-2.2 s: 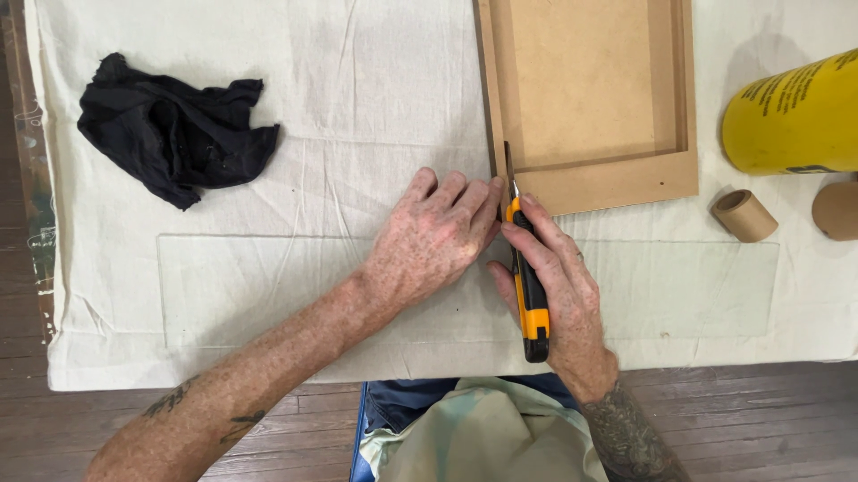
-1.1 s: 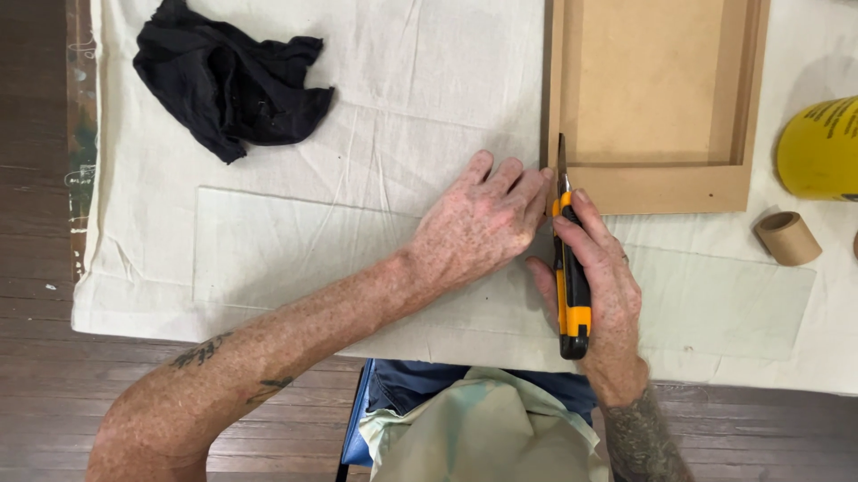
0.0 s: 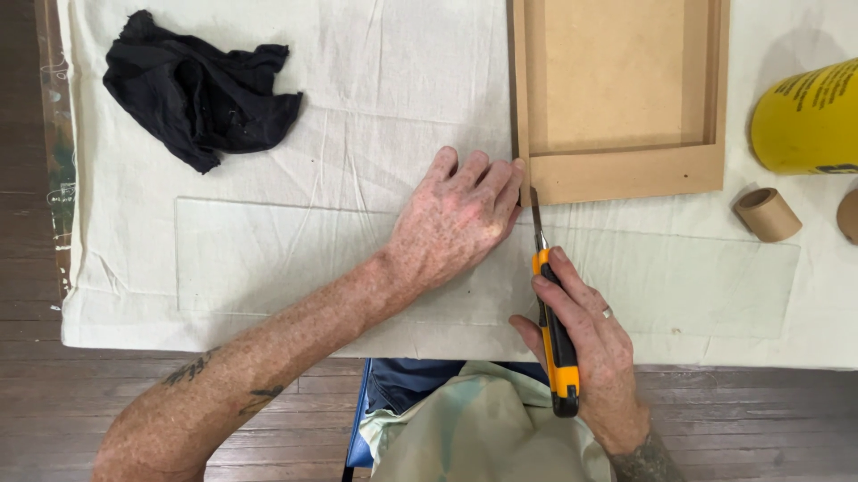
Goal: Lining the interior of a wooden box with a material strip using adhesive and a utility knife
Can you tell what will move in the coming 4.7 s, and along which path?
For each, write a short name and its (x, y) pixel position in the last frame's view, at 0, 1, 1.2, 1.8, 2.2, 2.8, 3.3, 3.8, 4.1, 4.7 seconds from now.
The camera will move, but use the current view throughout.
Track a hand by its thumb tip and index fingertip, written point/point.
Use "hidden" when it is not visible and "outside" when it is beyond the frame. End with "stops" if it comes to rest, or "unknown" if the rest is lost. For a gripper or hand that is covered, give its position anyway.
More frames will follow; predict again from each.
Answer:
black and orange utility knife: (555, 325) (708, 348) (716, 326) (717, 299) (714, 284) (705, 298) (712, 332) (748, 371) outside outside
left hand: (518, 198)/(515, 162) (689, 152)/(692, 155) (674, 165)/(699, 134) (665, 171)/(720, 118) (666, 162)/(711, 124) (676, 153)/(714, 122) (676, 155)/(714, 124) (694, 134)/(741, 113) (651, 175)/(654, 179) (509, 218)/(511, 212)
right hand: (513, 319)/(539, 282) (685, 319)/(701, 299) (701, 309)/(704, 281) (694, 280)/(716, 251) (680, 264)/(720, 236) (670, 279)/(709, 251) (673, 315)/(720, 289) (716, 351)/(764, 332) outside (848, 304)/outside

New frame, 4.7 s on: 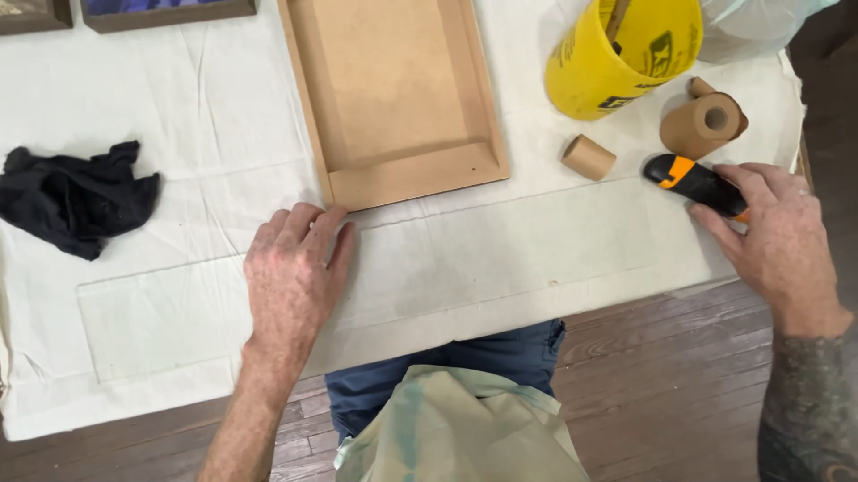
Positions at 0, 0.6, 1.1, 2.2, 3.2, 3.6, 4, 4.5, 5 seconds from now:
left hand: (344, 222)/(339, 216) (334, 217)/(335, 215) (335, 214)/(336, 213) (332, 210)/(325, 217) (329, 212)/(307, 221) (328, 207)/(323, 211) (315, 218)/(317, 233) (330, 211)/(315, 234) (324, 208)/(318, 232)
right hand: (698, 213)/(722, 170) (503, 176)/(500, 171) (499, 187)/(492, 170) (474, 180)/(471, 170) (380, 213)/(372, 196) (375, 215)/(368, 196) (466, 212)/(474, 191) (458, 206)/(459, 192) (380, 226)/(373, 206)

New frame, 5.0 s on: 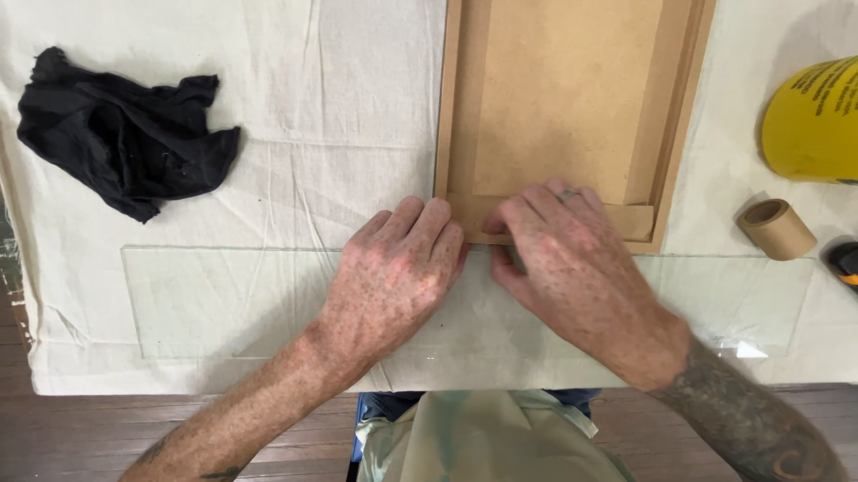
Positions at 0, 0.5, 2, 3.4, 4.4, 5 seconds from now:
left hand: (447, 223)/(436, 254) (452, 215)/(447, 224) (416, 229)/(435, 258) (450, 216)/(443, 221) (450, 234)/(431, 216) (455, 234)/(431, 207)
right hand: (501, 251)/(503, 230) (489, 255)/(496, 234) (630, 256)/(638, 236) (482, 255)/(478, 227) (484, 252)/(476, 222) (486, 253)/(467, 209)

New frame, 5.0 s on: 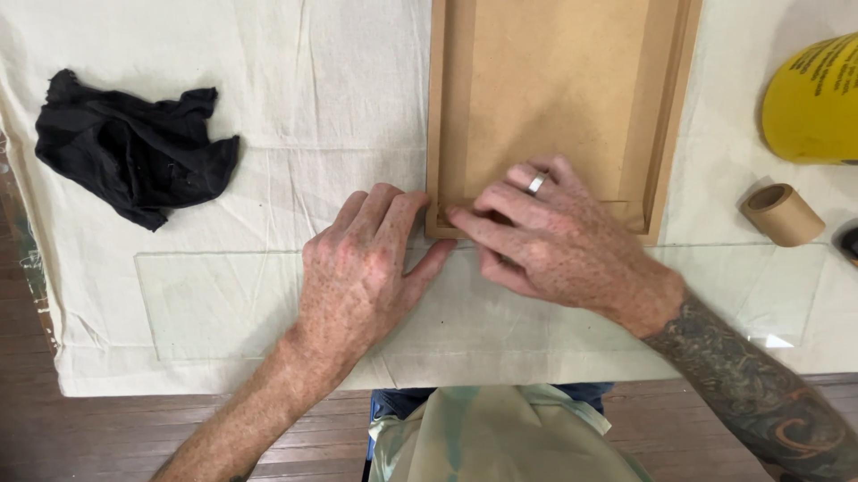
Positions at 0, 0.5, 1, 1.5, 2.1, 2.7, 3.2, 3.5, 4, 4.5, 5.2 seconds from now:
left hand: (447, 235)/(421, 209) (446, 232)/(427, 207) (432, 175)/(415, 224) (423, 184)/(409, 216) (445, 209)/(424, 193) (427, 202)/(433, 183) (430, 227)/(435, 204) (437, 233)/(435, 224) (424, 228)/(428, 227) (409, 232)/(434, 248) (438, 230)/(434, 252)
right hand: (480, 253)/(459, 209) (513, 244)/(481, 209) (547, 247)/(529, 235) (523, 261)/(513, 225) (493, 227)/(480, 198) (501, 228)/(489, 197) (498, 248)/(482, 205) (485, 251)/(459, 212) (513, 220)/(490, 179) (539, 240)/(555, 224) (630, 250)/(638, 218)

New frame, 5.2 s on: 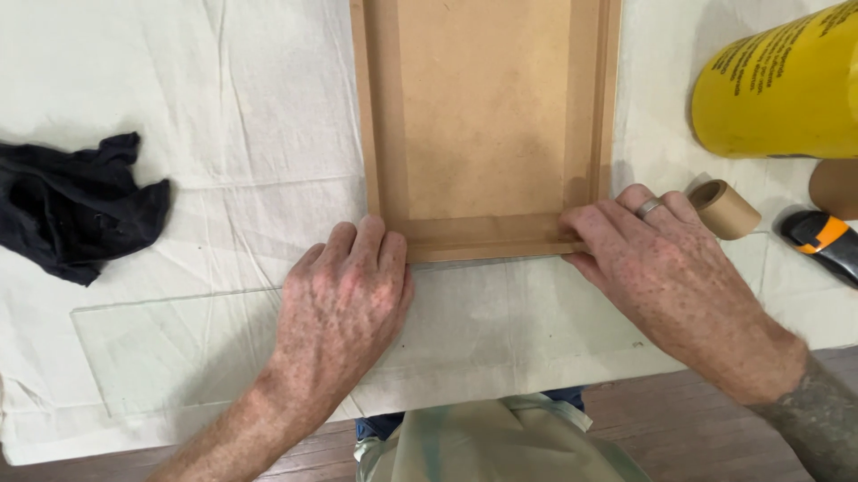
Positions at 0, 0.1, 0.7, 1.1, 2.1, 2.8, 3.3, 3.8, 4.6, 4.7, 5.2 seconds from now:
black cloth rag: (78, 208) (78, 208) (78, 208) (78, 208) (78, 208) (78, 208) (39, 193) (212, 283) (543, 311) (597, 316) (526, 204)
left hand: (383, 255)/(380, 279) (387, 253)/(388, 278) (555, 250)/(563, 235) (561, 250)/(561, 234) (421, 257)/(430, 270) (411, 257)/(394, 273) (135, 210)/outside (98, 311)/(104, 254) (551, 349)/(521, 303) (585, 354)/(569, 300) (499, 360)/(473, 301)
right hand: (575, 257)/(580, 225) (600, 265)/(599, 215) (598, 258)/(607, 201) (602, 254)/(611, 201) (579, 261)/(591, 233) (580, 268)/(592, 247) (693, 285)/(683, 261) (382, 426)/(355, 267) (616, 283)/(693, 259) (630, 342)/(679, 284) (498, 233)/(483, 201)

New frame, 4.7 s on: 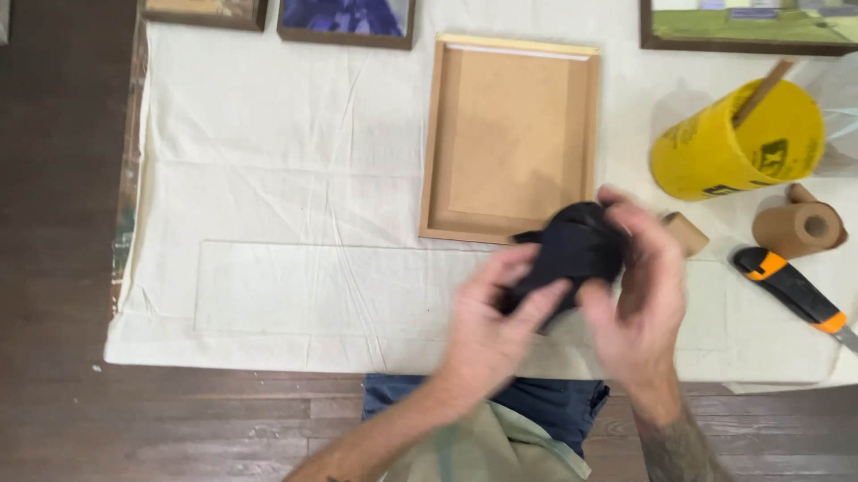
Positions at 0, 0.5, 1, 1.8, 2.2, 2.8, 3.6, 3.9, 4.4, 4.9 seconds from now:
black cloth rag: (570, 258) (524, 198) (473, 191) (451, 191) (451, 201) (467, 171) (439, 195) (444, 208) (461, 197) (565, 202)
left hand: (562, 289)/(553, 253) (501, 301)/(486, 255) (488, 292)/(459, 243) (497, 298)/(459, 241) (495, 291)/(460, 243) (510, 301)/(463, 255) (500, 290)/(461, 243) (501, 299)/(462, 246) (492, 285)/(458, 247) (493, 281)/(459, 244)
right hand: (586, 258)/(613, 216) (509, 222)/(500, 196) (475, 220)/(452, 217) (439, 206)/(429, 211) (446, 219)/(433, 213) (435, 205)/(435, 215) (442, 224)/(427, 213) (460, 235)/(432, 224) (469, 220)/(458, 233) (596, 237)/(559, 249)

